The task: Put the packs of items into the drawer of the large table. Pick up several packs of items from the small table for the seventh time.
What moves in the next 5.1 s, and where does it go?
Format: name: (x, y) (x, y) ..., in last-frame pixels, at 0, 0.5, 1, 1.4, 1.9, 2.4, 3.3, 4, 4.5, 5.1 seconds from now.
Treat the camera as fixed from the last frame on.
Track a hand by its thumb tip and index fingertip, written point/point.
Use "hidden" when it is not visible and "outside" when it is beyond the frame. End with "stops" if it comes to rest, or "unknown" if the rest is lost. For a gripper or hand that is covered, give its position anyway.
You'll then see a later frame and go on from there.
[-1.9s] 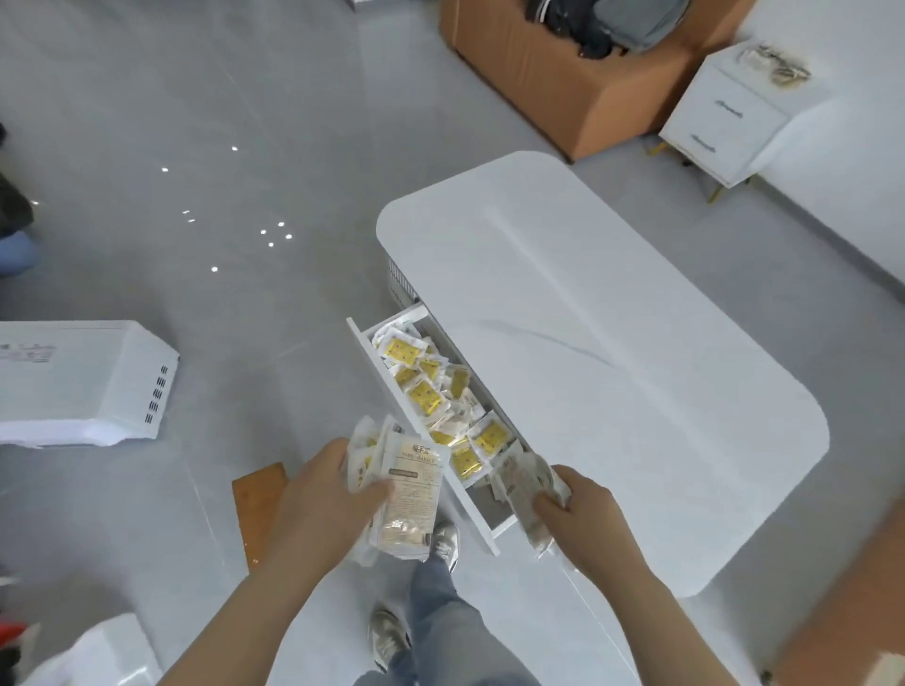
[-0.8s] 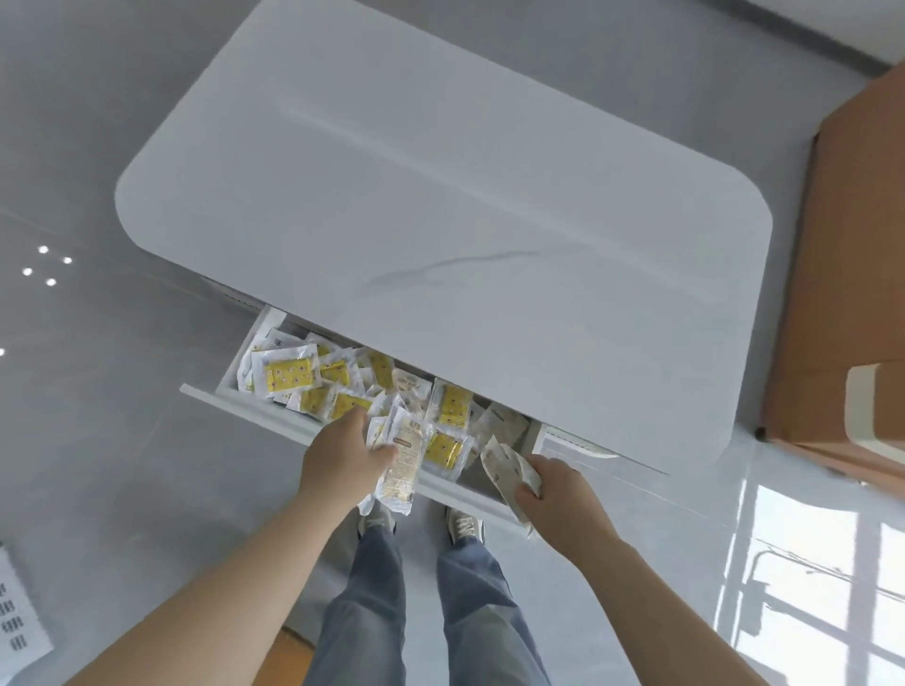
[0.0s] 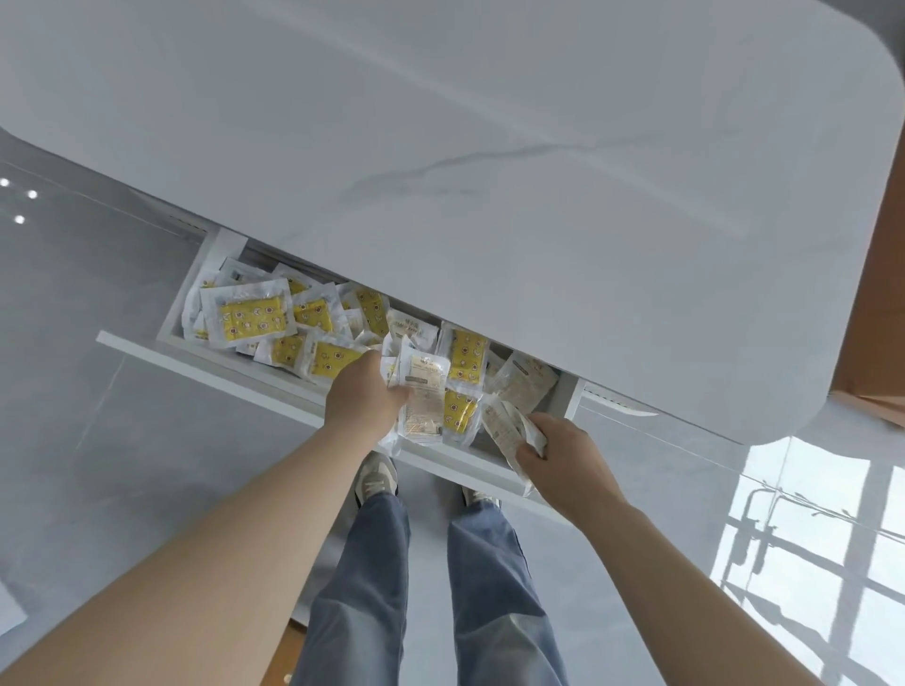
bunch of white and yellow packs: (417, 390) (424, 365) (425, 370) (425, 370) (425, 370) (425, 370) hidden hidden hidden hidden
bunch of white and beige packs: (512, 430) (505, 418) (480, 387) (472, 369) (472, 369) (472, 369) hidden hidden hidden hidden
left hand: (409, 382)/(380, 357) (419, 404)/(397, 383) (370, 414)/(366, 397) (367, 418)/(367, 404) (394, 420)/(402, 391) unknown
right hand: (526, 446)/(525, 453) (517, 429)/(522, 439) (478, 402)/(478, 376) (474, 426)/(479, 383) (530, 436)/(540, 374) unknown

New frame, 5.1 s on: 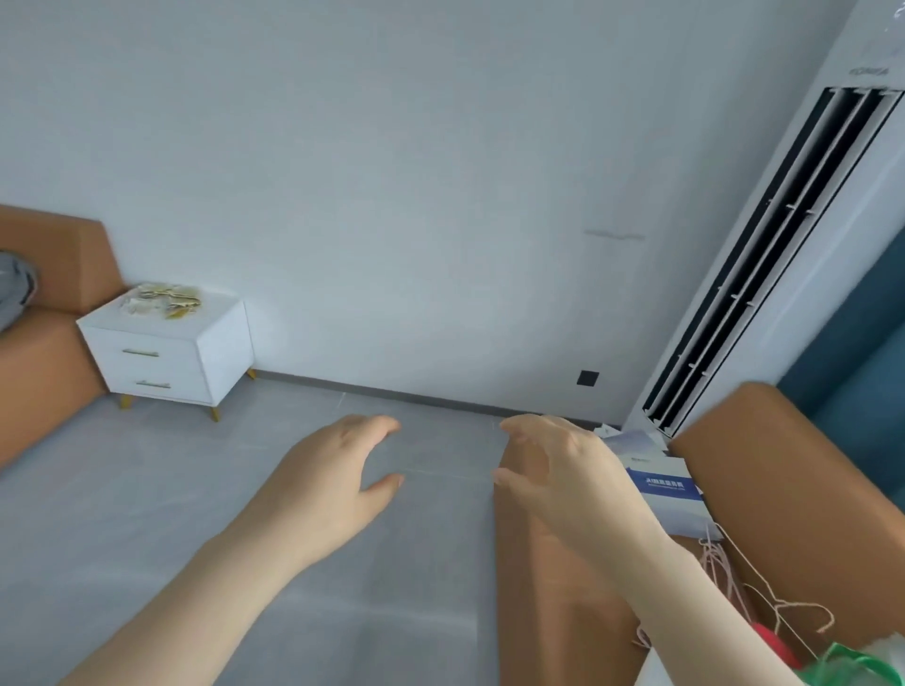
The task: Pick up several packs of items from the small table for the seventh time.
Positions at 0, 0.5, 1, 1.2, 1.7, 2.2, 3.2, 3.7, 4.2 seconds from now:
left hand: (404, 467)/(403, 414) (379, 340)/(370, 313) (267, 279)/(259, 263) (231, 261)/(223, 246) (189, 230)/(183, 217) (146, 215)/(141, 207) (98, 218)/(99, 217) (111, 253)/(114, 254) (129, 285)/(127, 283)
right hand: (495, 469)/(497, 420) (425, 327)/(421, 306) (308, 274)/(303, 260) (265, 259)/(263, 247) (221, 229)/(220, 221) (181, 213)/(180, 209) (148, 229)/(154, 229) (161, 255)/(169, 256) (172, 288)/(180, 283)

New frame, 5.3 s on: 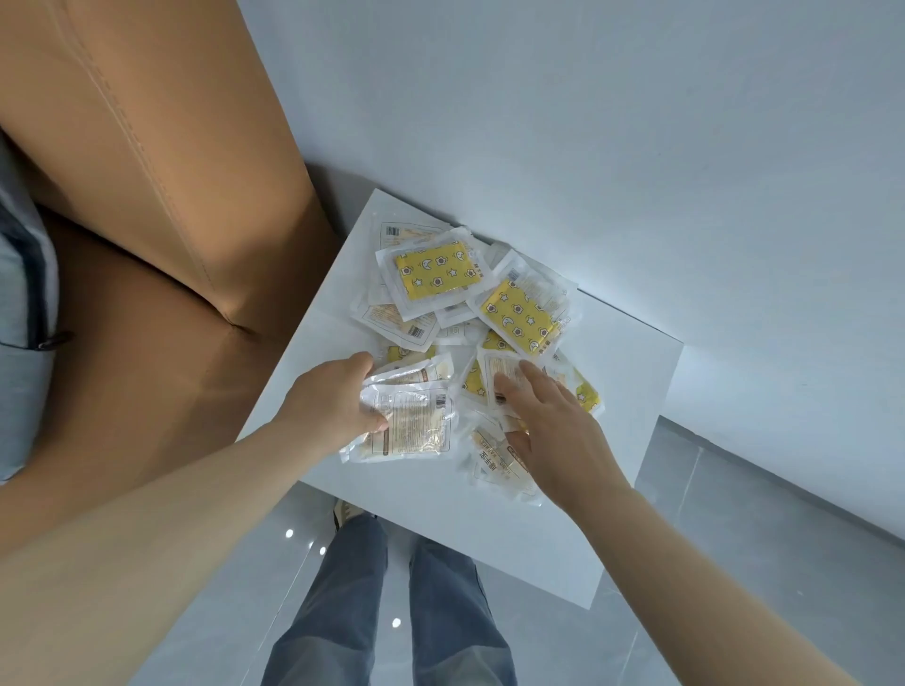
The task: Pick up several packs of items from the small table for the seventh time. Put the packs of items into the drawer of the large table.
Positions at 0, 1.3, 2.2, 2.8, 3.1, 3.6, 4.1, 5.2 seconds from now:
left hand: (388, 418)/(369, 383) (370, 421)/(343, 417) unknown
right hand: (508, 423)/(497, 366) (535, 395)/(547, 413) unknown

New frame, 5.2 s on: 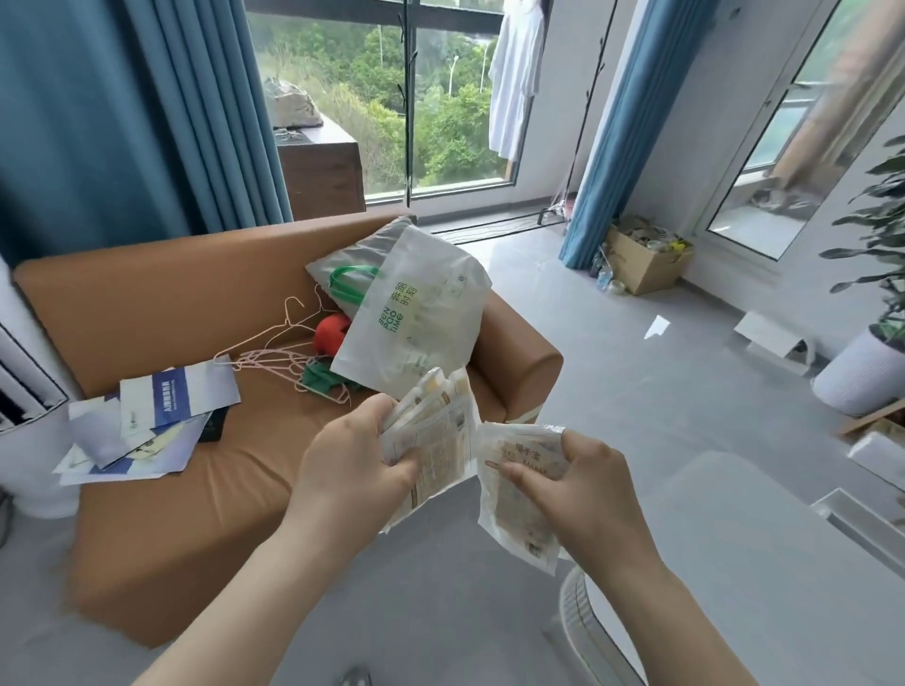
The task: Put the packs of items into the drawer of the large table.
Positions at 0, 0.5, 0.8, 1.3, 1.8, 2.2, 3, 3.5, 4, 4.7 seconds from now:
stack of white and yellow packs: (433, 438) (472, 311) (533, 290) (622, 264) (678, 232) (742, 243) (897, 272) outside outside outside
handful of white and yellow packs: (520, 491) (531, 360) (575, 337) (655, 312) (698, 278) (755, 274) (892, 299) outside outside outside
left hand: (411, 445)/(407, 435) (455, 312)/(453, 300) (518, 291)/(514, 283) (607, 264)/(604, 257) (664, 231)/(665, 227) (730, 241)/(730, 237) (888, 268)/(890, 267) outside outside outside
right hand: (502, 466)/(519, 458) (525, 340)/(536, 335) (571, 320)/(583, 316) (654, 289)/(667, 303) (704, 257)/(715, 276) (763, 265)/(777, 268) outside outside outside outside

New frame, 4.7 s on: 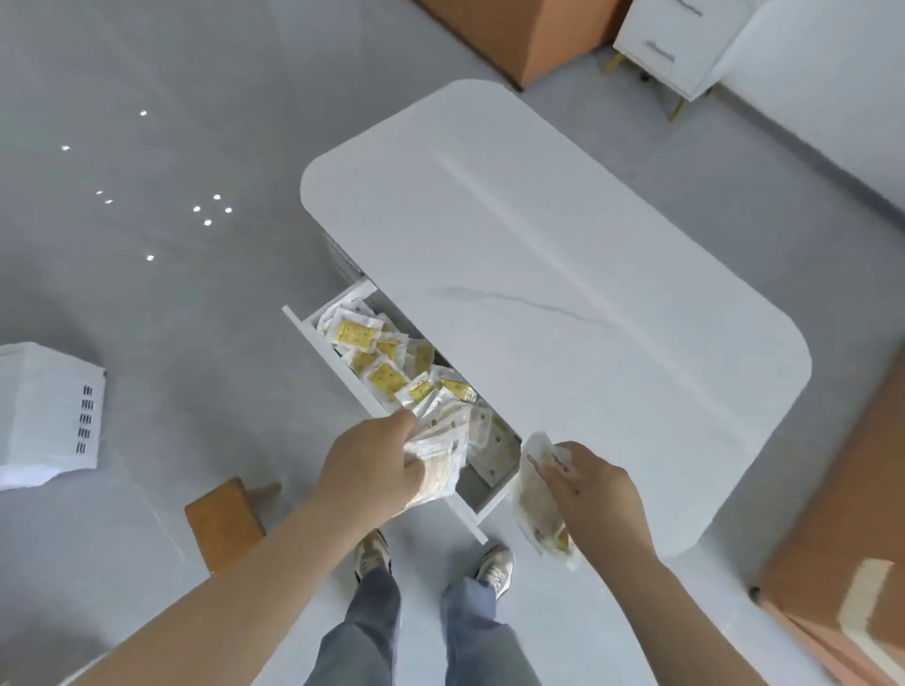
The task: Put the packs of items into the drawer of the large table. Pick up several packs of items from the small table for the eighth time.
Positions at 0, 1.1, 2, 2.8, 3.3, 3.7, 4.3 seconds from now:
stack of white and yellow packs: (437, 453) (450, 415) (462, 432) (462, 432) hidden hidden hidden
handful of white and yellow packs: (544, 498) (474, 456) (486, 466) (486, 466) hidden hidden hidden
left hand: (408, 446)/(398, 450) (437, 416)/(436, 412) (470, 436)/(473, 417) outside unknown
right hand: (549, 458)/(551, 459) (485, 450)/(483, 440) (510, 472)/(517, 456) outside unknown

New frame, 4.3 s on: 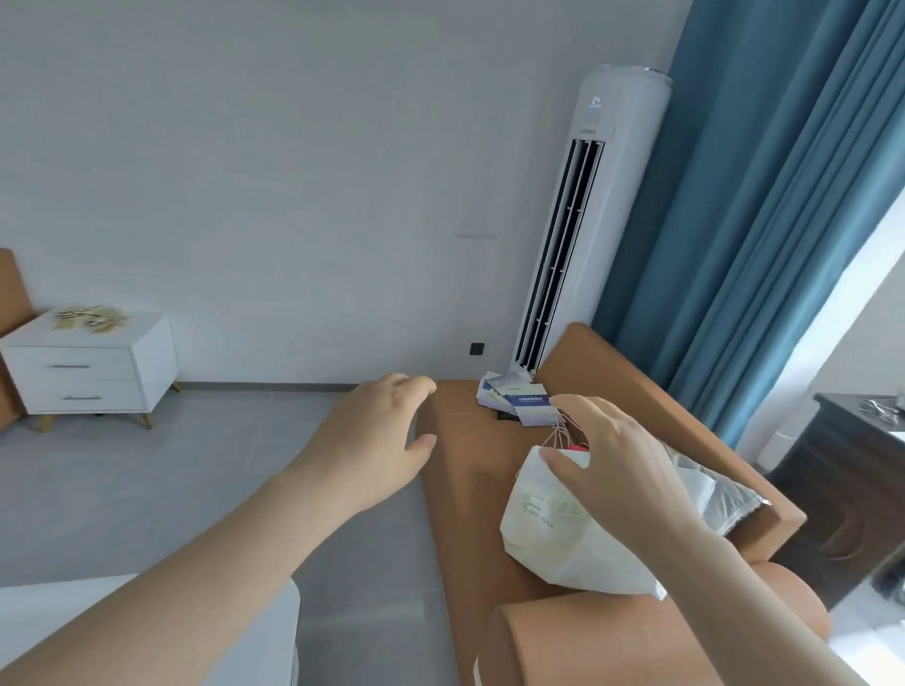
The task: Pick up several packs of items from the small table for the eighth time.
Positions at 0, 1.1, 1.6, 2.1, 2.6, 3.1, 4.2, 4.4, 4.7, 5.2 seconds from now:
left hand: (438, 427)/(438, 377) (357, 273)/(352, 255) (323, 251)/(317, 238) (260, 244)/(251, 234) (170, 237)/(161, 228) (115, 230)/(105, 222) (43, 247)/(45, 246) (51, 258)/(51, 260) (67, 282)/(63, 285) (92, 307)/(90, 307)
right hand: (543, 446)/(546, 400) (395, 275)/(393, 257) (349, 249)/(345, 235) (283, 240)/(276, 229) (201, 235)/(195, 227) (150, 227)/(146, 222) (90, 247)/(95, 246) (94, 255)/(99, 255) (103, 278)/(110, 278) (111, 305)/(121, 306)

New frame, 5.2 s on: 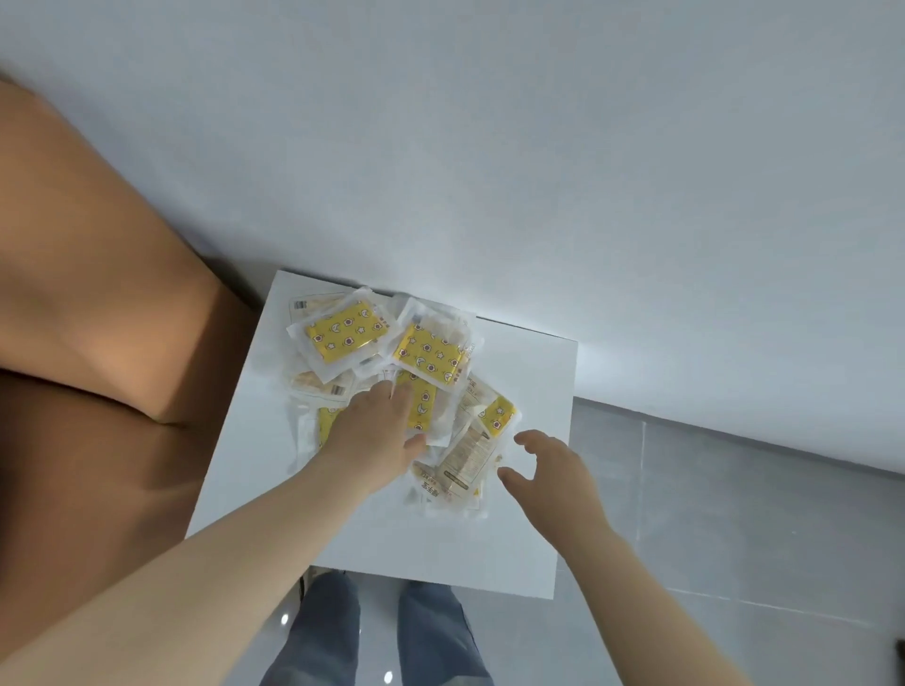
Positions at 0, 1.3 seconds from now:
left hand: (428, 430)/(407, 386) (441, 426)/(430, 359)
right hand: (503, 462)/(516, 429) (467, 479)/(470, 485)

